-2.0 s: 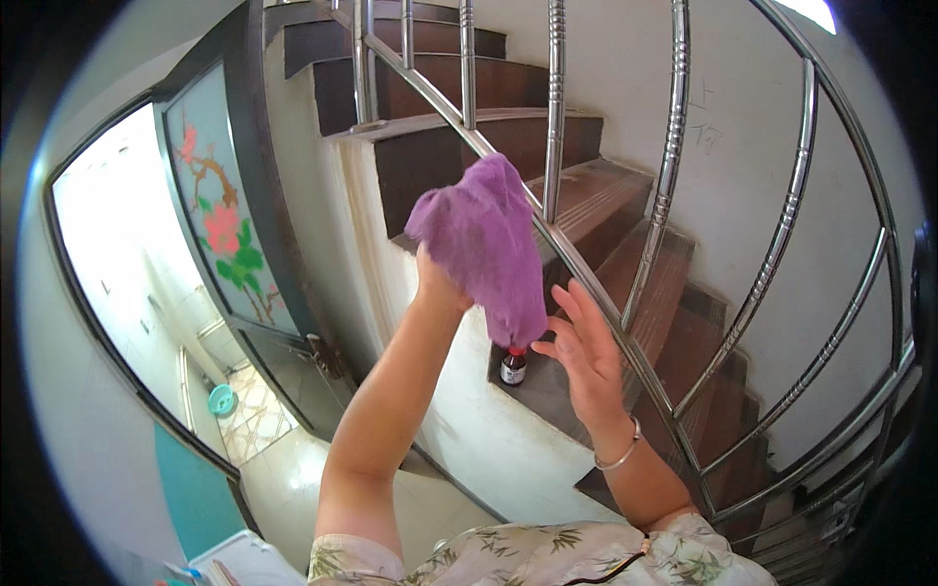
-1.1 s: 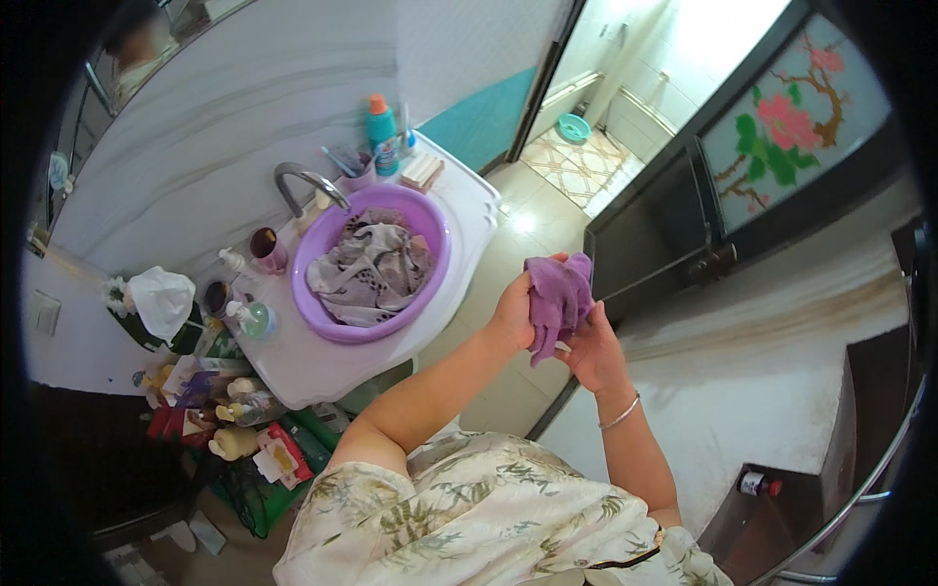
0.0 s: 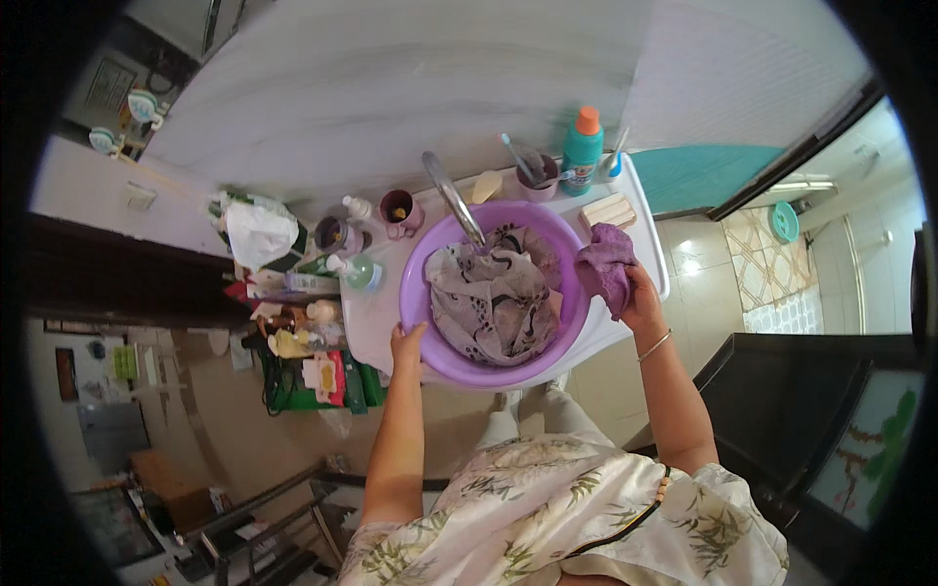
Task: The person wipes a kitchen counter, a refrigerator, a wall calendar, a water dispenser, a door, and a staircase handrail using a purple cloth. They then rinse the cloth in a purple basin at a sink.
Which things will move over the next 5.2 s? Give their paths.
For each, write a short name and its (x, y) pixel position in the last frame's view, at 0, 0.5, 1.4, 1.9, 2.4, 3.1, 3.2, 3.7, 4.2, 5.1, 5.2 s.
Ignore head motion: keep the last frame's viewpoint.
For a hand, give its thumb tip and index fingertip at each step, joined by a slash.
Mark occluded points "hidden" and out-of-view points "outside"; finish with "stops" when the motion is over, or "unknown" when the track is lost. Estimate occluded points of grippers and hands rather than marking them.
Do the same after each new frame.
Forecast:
purple cloth: (605, 265) (593, 283) (514, 267) (514, 267) hidden hidden hidden hidden hidden hidden hidden
purple plastic basin: (495, 296) (471, 318) (442, 362) (455, 357) (503, 306) (502, 293) (505, 292) (496, 292) (500, 297) stops
grey patterned garment: (492, 300) (460, 326) (435, 360) (450, 355) (500, 310) (497, 297) (499, 295) (493, 297) (493, 303) (481, 306) (489, 305)
left hand: (423, 321)/(410, 315) (399, 367)/(386, 346) (386, 427)/(372, 411) (395, 418)/(381, 402) (430, 352)/(420, 337) (416, 299)/(412, 290) (419, 294)/(415, 285) (420, 284)/(402, 273) (429, 285)/(409, 263) (426, 323)/(403, 307) (426, 323)/(403, 306)
right hand: (625, 266)/(615, 250) (612, 278)/(594, 267) (488, 193)/(479, 205) (499, 183)/(495, 199) (568, 233)/(564, 231) (578, 247)/(572, 248) (582, 250)/(577, 251) (556, 254)/(563, 231) (524, 309)/(523, 303) (513, 305)/(515, 297) (518, 292)/(516, 282)

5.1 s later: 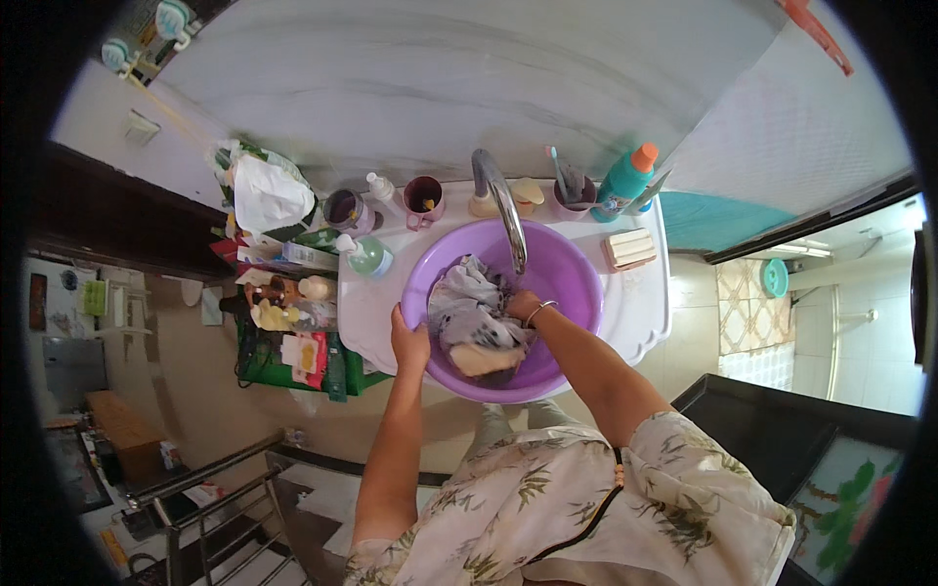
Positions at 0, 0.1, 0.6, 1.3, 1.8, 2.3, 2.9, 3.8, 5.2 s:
purple plastic basin: (501, 311) (503, 310) (505, 309) (506, 310) (499, 308) (497, 310) (500, 312) (501, 331) (508, 329)
grey patterned garment: (473, 309) (485, 311) (510, 312) (483, 358) (492, 343) (492, 343) (494, 341) (499, 363) (473, 334)
beige garment: (485, 357) (491, 351) (501, 287) (481, 326) (509, 302) (509, 302) (504, 304) (500, 322) (522, 339)
cream soap box: (630, 249) (630, 249) (630, 249) (630, 249) (619, 247) (640, 248) (656, 234) stops
left hand: (421, 322)/(399, 302) (421, 323)/(399, 301) (423, 319)/(404, 298) (426, 322)/(405, 300) (419, 322)/(401, 300) (416, 324)/(400, 303) (413, 335)/(393, 312) (421, 367)/(392, 347) (428, 357)/(401, 337)
right hand: (507, 313)/(509, 305) (518, 303)/(515, 292) (521, 339)/(506, 325) (484, 331)/(480, 296) (618, 265)/(625, 233) (626, 268)/(636, 232) (572, 278)/(585, 263) (583, 289)/(590, 258) (523, 347)/(509, 333)

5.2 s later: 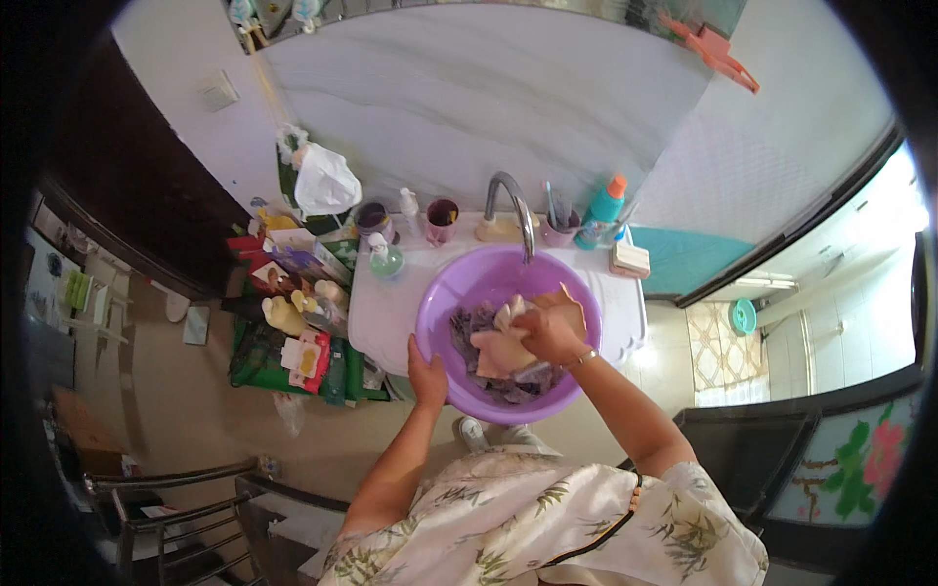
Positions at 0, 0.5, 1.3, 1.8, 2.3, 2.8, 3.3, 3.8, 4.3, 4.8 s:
left hand: (435, 356)/(412, 337) (442, 351)/(415, 331) (467, 369)/(461, 368) (471, 374)/(468, 373) (480, 374)/(473, 371) (478, 381)/(475, 378) (473, 387)/(469, 373) (451, 369)/(439, 357) (454, 372)/(442, 359) (450, 361)/(441, 350)
right hand: (525, 341)/(514, 329) (537, 371)/(542, 358) (530, 378)/(536, 375) (536, 371)/(543, 369) (539, 367)/(546, 366) (541, 365)/(548, 366) (545, 367)/(550, 365) (571, 361)/(607, 341) (579, 367)/(588, 359) (581, 369)/(589, 359)

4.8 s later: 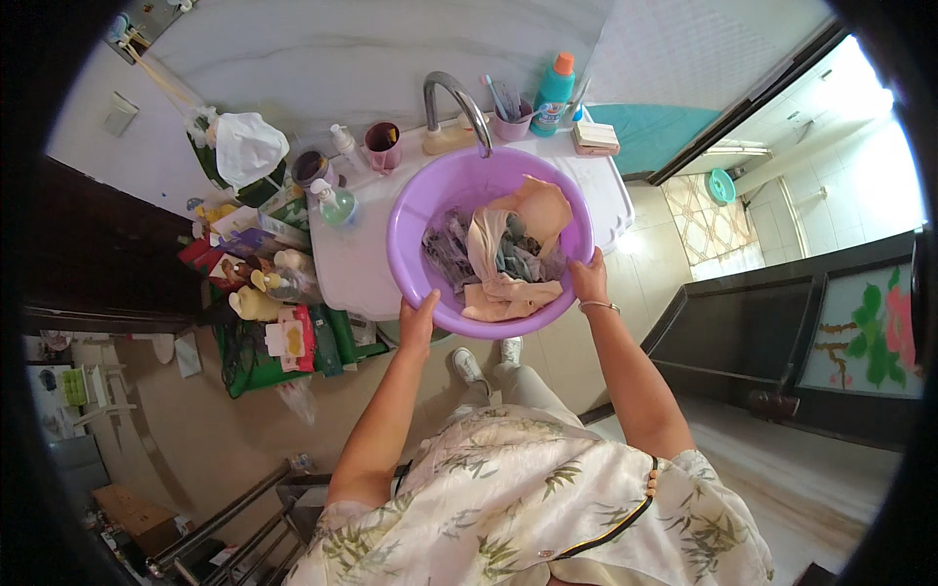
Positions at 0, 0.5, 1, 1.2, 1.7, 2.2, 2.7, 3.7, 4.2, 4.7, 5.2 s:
left hand: (433, 290)/(421, 281) (431, 295)/(424, 288) (427, 298)/(421, 294) (426, 298)/(420, 294) (436, 300)/(430, 296) (412, 293)/(404, 286) (407, 282)/(400, 273) (407, 253)/(396, 245) (410, 258)/(399, 247) (412, 264)/(400, 248) (416, 282)/(402, 258)
right hand: (573, 261)/(580, 249) (570, 264)/(577, 252) (565, 268)/(571, 252) (565, 269)/(572, 252) (573, 269)/(578, 254) (574, 267)/(579, 250) (572, 266)/(577, 250) (572, 266)/(577, 249) (573, 269)/(579, 249) (574, 273)/(580, 253) (509, 255)/(500, 209)

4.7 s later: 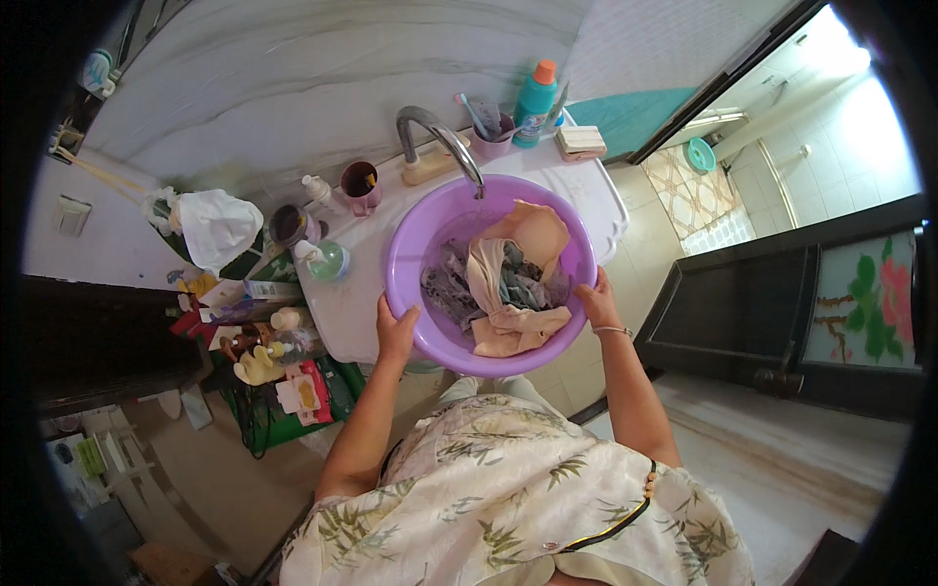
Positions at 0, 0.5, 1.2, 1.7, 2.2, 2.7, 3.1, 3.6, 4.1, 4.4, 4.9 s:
grey patterned garment: (453, 284) (452, 288) (452, 288) (452, 288) (469, 283) (482, 290) (487, 285) stops
beige garment: (513, 275) (509, 284) (492, 298) (516, 310) (516, 310) (516, 310) (516, 310) (516, 310) (563, 270) (596, 276) (593, 314)
left hand: (414, 305)/(397, 289) (422, 326)/(403, 302) (420, 335)/(397, 309) (421, 332)/(398, 308) (423, 333)/(400, 308) (422, 335)/(397, 311) (421, 335)/(396, 310) stops
right hand: (577, 287)/(580, 265) (511, 281)/(495, 236) (498, 277)/(474, 257) (477, 285)/(465, 248) (501, 279)/(479, 265) (503, 260)/(494, 249) (481, 167)/(473, 150) (478, 181)/(464, 154) (531, 203)/(530, 178) (551, 224)/(554, 202) (556, 221)/(558, 201)

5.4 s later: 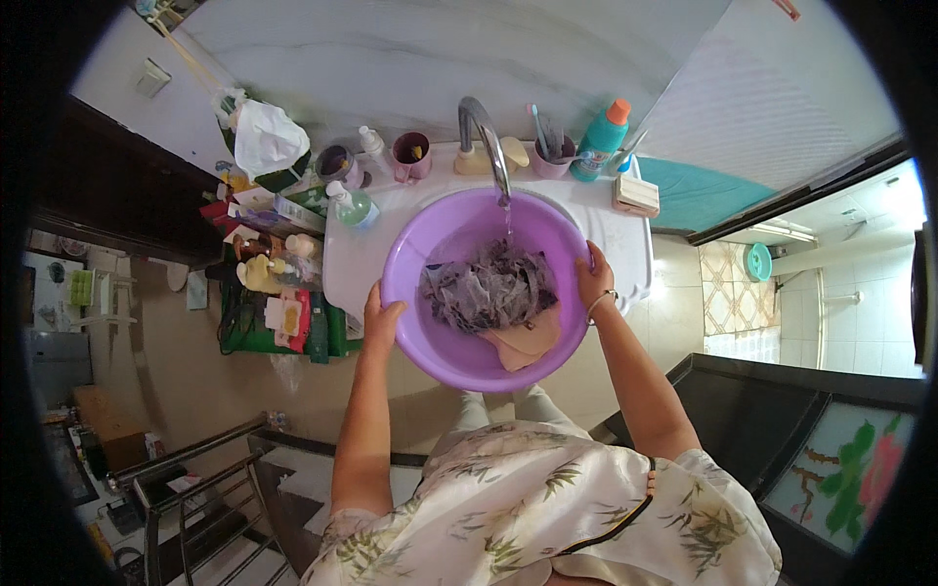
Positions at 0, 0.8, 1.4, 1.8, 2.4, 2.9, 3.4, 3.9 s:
purple plastic basin: (487, 289) (520, 296) (601, 276) (607, 269) (608, 274) (619, 276) (606, 271) (479, 313)
grey patterned garment: (485, 289) (513, 293) (600, 277) (599, 270) (599, 275) (604, 278) (594, 275) (472, 313)
beige garment: (525, 341) (654, 360) (718, 330) (711, 323) (664, 311) (646, 299) (655, 333) (492, 399)
left hand: (401, 304)/(391, 279) (433, 323)/(418, 299) (535, 302)/(515, 279) (543, 288)/(521, 271) (494, 282)/(482, 267) (557, 288)/(534, 263) (537, 296)/(521, 273) (406, 360)/(390, 336)
right hand: (578, 258)/(586, 242) (604, 258)/(611, 239) (675, 245)/(680, 229) (677, 238)/(684, 222) (675, 242)/(695, 220) (685, 296)/(682, 292) (678, 289)/(672, 280) (568, 312)/(561, 295)

